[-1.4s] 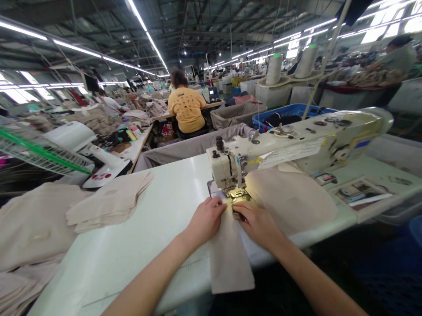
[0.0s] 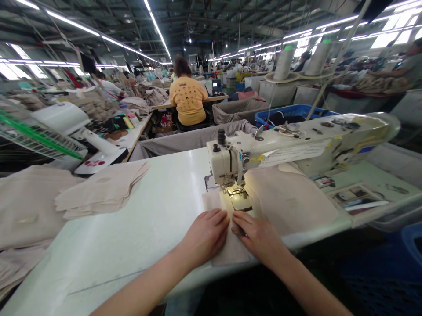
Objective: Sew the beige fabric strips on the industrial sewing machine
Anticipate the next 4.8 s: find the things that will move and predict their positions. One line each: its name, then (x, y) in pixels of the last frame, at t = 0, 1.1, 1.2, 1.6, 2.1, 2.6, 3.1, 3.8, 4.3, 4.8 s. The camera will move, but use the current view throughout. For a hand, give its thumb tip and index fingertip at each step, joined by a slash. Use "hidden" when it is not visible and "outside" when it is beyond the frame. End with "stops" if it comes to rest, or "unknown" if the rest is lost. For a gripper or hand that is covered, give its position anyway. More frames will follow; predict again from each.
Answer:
beige fabric piece: (226, 225) (222, 206) (221, 206) (202, 210) (190, 140) hidden hidden hidden hidden hidden
beige fabric piece: (291, 199) (291, 199) (291, 199) (291, 199) (287, 198) (283, 195) (260, 232) (215, 218) (211, 221) (210, 224)
small metal thread snips: (240, 231) (240, 216) (240, 217) (241, 217) (289, 226) (300, 221) (297, 248) (260, 217) (252, 222) (251, 224)
left hand: (226, 232)/(233, 223) (223, 218)/(227, 205) (222, 218)/(227, 205) (214, 243)/(219, 224) (204, 204)/(207, 194) (213, 212)/(215, 212) (243, 241)/(253, 240) (190, 219)/(197, 220) (185, 225)/(179, 207) (185, 229)/(192, 224)
right hand: (239, 231)/(231, 222) (243, 217)/(235, 212) (242, 217)/(235, 212) (243, 217)/(235, 212) (279, 222)/(272, 222) (287, 219)/(285, 225) (271, 251)/(273, 236) (242, 212)/(253, 211) (236, 219)/(237, 217) (237, 223)/(238, 224)

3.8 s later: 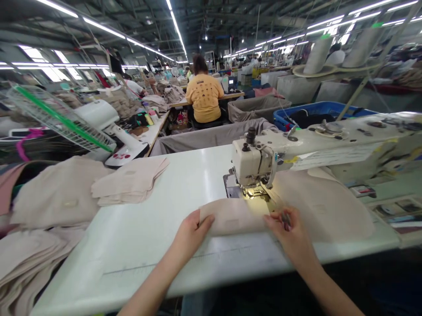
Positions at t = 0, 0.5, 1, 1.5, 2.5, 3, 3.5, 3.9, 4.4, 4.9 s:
beige fabric piece: (239, 217) (235, 221) (235, 225) (234, 227) (233, 225) (231, 222) (230, 222) (231, 211) (234, 195) (234, 194)
small metal thread snips: (286, 220) (275, 224) (274, 227) (274, 228) (274, 225) (272, 222) (269, 221) (261, 225) (252, 223) (252, 220)
left hand: (212, 215)/(217, 216) (206, 220)/(199, 202) (206, 224)/(212, 220) (204, 224)/(210, 222) (204, 221)/(210, 222) (207, 218)/(209, 221) (206, 219)/(208, 220) (215, 204)/(211, 206) (238, 185)/(239, 178) (236, 185)/(238, 178)
right hand: (266, 213)/(277, 214) (258, 219)/(258, 217) (259, 224)/(259, 225) (257, 224)/(258, 224) (258, 220)/(259, 218) (260, 218)/(258, 221) (259, 216)/(258, 222) (258, 221)/(255, 217) (249, 221)/(247, 216) (249, 218)/(248, 217)

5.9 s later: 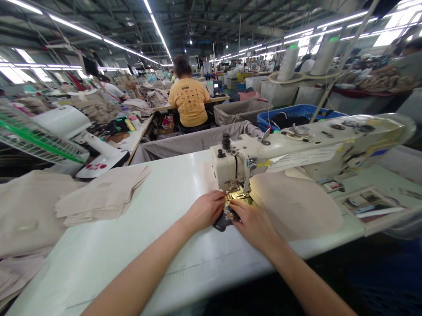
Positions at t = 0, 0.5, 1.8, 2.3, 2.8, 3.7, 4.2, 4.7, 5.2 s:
beige fabric piece: (211, 182) (209, 179) (197, 202) (195, 197) (195, 196) (193, 217) (211, 221) (213, 222) (199, 218)
small metal thread snips: (234, 216) (235, 222) (235, 214) (237, 222) (237, 224) (244, 219) (254, 224) (247, 237) (242, 229)
left hand: (225, 205)/(230, 205) (222, 205)/(227, 198) (227, 210)/(229, 207) (224, 207)/(229, 200) (224, 206)/(229, 199) (220, 224)/(227, 216) (192, 210)/(189, 211) (210, 219)/(211, 215) (232, 220)/(233, 207)
right hand: (235, 215)/(227, 207) (236, 222)/(229, 210) (236, 214)/(228, 207) (237, 223)/(230, 211) (237, 222)/(230, 211) (246, 219)/(237, 213) (250, 223)/(240, 217) (256, 240)/(238, 234) (252, 231)/(234, 225)

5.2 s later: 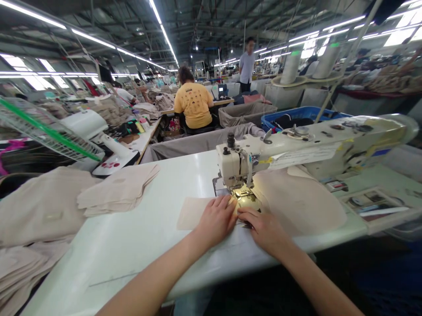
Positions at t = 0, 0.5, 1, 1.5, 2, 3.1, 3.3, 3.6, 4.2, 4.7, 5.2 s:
beige fabric piece: (204, 212) (205, 211) (205, 210) (205, 197) (201, 190) (201, 190) (196, 201) (232, 242) (238, 244) (238, 236) (234, 216)
small metal thread snips: (245, 224) (245, 223) (245, 225) (240, 214) (241, 216) (241, 218) (241, 218) (242, 224) (245, 221) (246, 226) (243, 221)
left hand: (235, 215)/(237, 203) (235, 214)/(237, 203) (235, 217)/(237, 207) (233, 211)/(234, 213) (230, 202)/(234, 199) (227, 202)/(231, 193) (223, 202)/(228, 198) (230, 211)/(236, 204) (234, 211)/(236, 206) (234, 223)/(238, 215) (234, 223)/(238, 219)
right hand: (255, 226)/(237, 219) (254, 225)/(237, 218) (254, 225)/(236, 219) (246, 212)/(233, 207) (249, 217)/(234, 208) (247, 218)/(234, 208) (247, 218)/(234, 209) (240, 223)/(234, 215) (248, 224)/(237, 215) (252, 229)/(239, 219) (248, 221)/(236, 214)

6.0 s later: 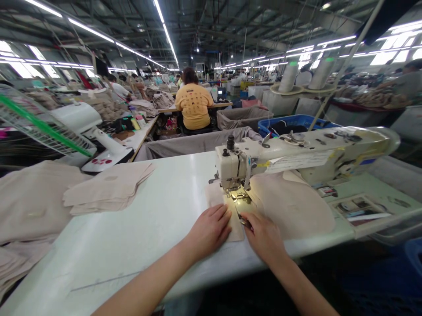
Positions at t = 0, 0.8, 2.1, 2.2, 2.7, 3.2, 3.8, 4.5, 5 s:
beige fabric piece: (228, 211) (207, 192) hidden hidden hidden hidden hidden hidden hidden
beige fabric piece: (292, 204) (292, 204) (262, 228) (252, 236) (221, 217) (219, 217) (216, 221) stops
small metal thread snips: (245, 222) (245, 224) (277, 262) (287, 261) (260, 219) (254, 225) (255, 228) stops
left hand: (229, 227)/(234, 215) (205, 222)/(214, 211) (246, 252)/(258, 247) (225, 256)/(241, 245) (200, 226)/(203, 231) (198, 220)/(200, 226) (190, 224)/(179, 208) (188, 227)/(195, 227) (188, 227)/(195, 227)
right hand: (247, 223)/(240, 218) (246, 226)/(238, 219) (259, 261)/(261, 259) (261, 285)/(260, 250) (251, 222)/(249, 213) (240, 222)/(250, 225) (240, 224)/(239, 225) (239, 226)/(239, 227) (240, 227)/(240, 229)

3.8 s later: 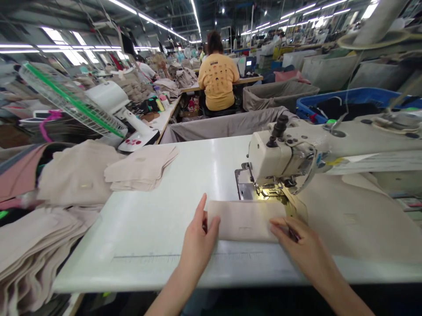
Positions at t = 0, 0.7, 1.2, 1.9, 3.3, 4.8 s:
beige fabric piece: (246, 220) (246, 224) (248, 226) (246, 224) (242, 220) (245, 190)
small metal thread snips: (291, 233) (290, 235) (291, 237) (291, 234) (278, 228) (263, 221)
left hand: (214, 216)/(202, 196) (213, 218)/(219, 219) (212, 217)/(219, 218) (213, 215)/(219, 216) (216, 214)/(217, 211) (251, 181)/(252, 173)
right hand: (273, 225)/(270, 224) (271, 227)/(269, 226) (272, 228)/(270, 228) (272, 225)/(270, 223) (280, 225)/(272, 223) (263, 219)/(259, 216)

